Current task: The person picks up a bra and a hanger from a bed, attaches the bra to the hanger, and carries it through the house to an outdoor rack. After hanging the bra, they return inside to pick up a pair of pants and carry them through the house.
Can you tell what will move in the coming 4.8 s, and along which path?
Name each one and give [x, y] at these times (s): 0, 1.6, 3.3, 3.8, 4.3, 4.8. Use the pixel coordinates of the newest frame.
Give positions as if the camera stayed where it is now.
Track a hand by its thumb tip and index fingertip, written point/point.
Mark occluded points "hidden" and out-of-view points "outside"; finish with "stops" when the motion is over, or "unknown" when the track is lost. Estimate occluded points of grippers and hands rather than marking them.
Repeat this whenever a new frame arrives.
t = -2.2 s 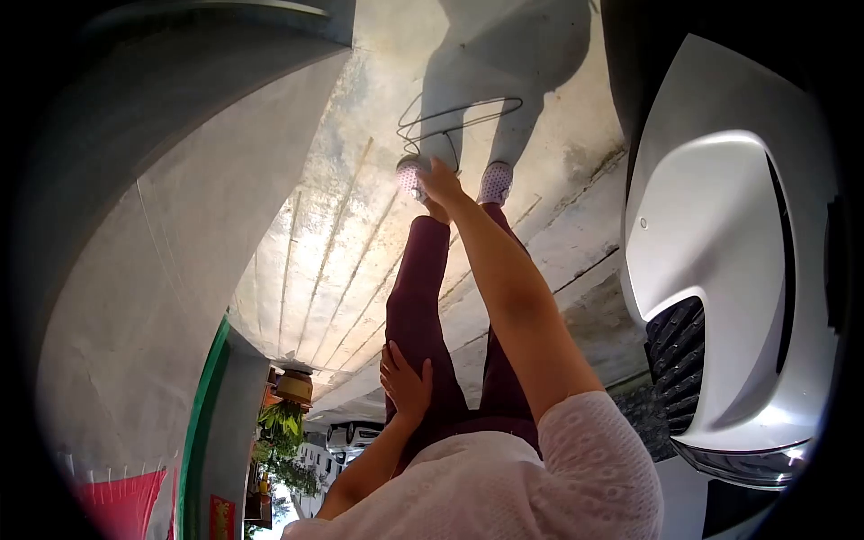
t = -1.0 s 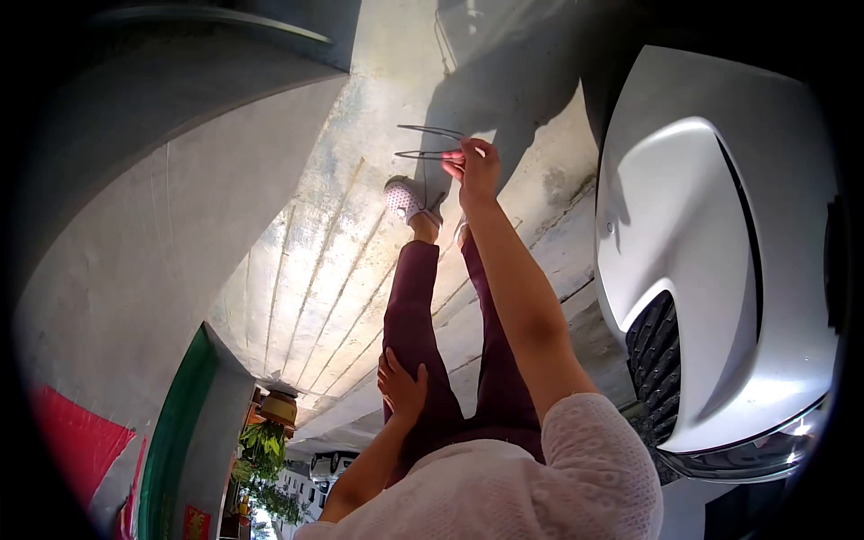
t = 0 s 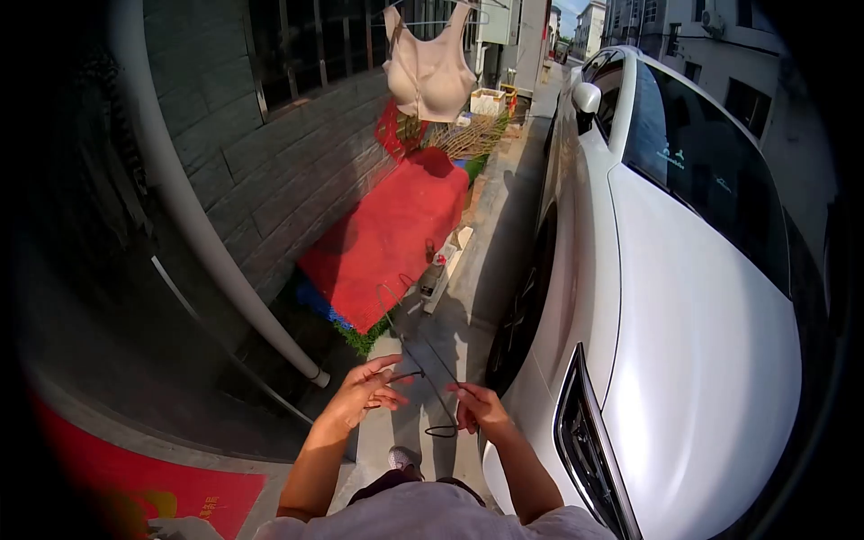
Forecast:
left hand: [381, 365]/[396, 355] [313, 499]/[307, 491] unknown
right hand: [466, 384]/[454, 383] [306, 236]/[309, 222] [107, 425]/[107, 412] unknown

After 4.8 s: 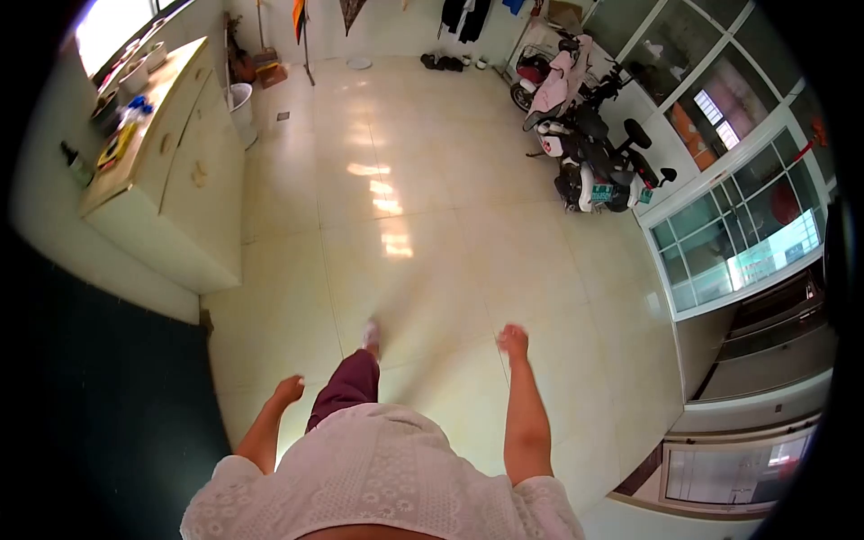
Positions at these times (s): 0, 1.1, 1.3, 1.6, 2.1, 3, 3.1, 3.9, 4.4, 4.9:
black long-sleeved top: [474, 19] [474, 19] [474, 19] [474, 19] [474, 19] [501, 4] [504, 5] [504, 6] outside outside
black drawstring pants: hidden hidden hidden hidden hidden hidden hidden hidden outside [480, 14]
left hand: [302, 381]/[302, 375] [374, 179]/[372, 183] [377, 164]/[376, 168] [390, 79]/[388, 82] [422, 96]/[422, 100] [424, 46]/[422, 50] [426, 46]/[424, 50] [476, 38]/[473, 39] [459, 4]/[459, 6] [471, 7]/[471, 8]
right hand: [502, 326]/[501, 326] [497, 111]/[496, 111] [485, 85]/[485, 86] [490, 73]/[495, 77] [487, 32]/[495, 32] outside/[533, 0] outside outside [482, 6]/[479, 7] [486, 13]/[485, 14]

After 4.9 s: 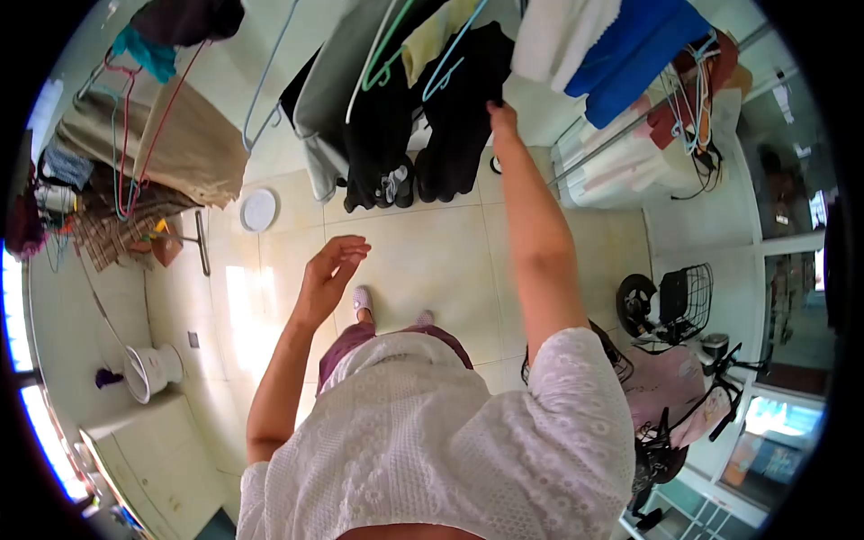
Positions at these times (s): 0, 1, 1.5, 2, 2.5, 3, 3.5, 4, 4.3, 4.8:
black drawstring pants: [463, 115] [644, 127] [703, 123] [797, 379] outside outside outside outside outside outside
light blue hanger: [451, 57] [564, 29] [494, 22] [474, 22] hidden hidden hidden hidden hidden hidden
left hand: [355, 251]/[361, 237] [562, 77]/[554, 25] [467, 88]/[496, 56] [468, 97]/[473, 68] [462, 526]/[513, 513] outside outside outside outside outside

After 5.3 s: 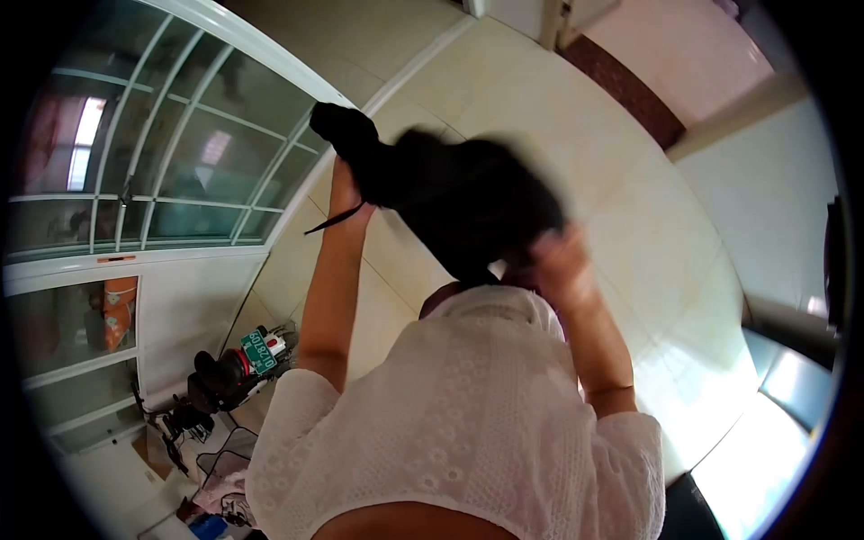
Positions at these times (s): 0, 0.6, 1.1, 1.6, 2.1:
black drawstring pants: [452, 196] [315, 11] outside outside outside
left hand: [353, 150]/[370, 131] [286, 5]/[299, 2] outside outside outside
right hand: [514, 244]/[495, 212] [311, 53]/[276, 42] outside outside outside

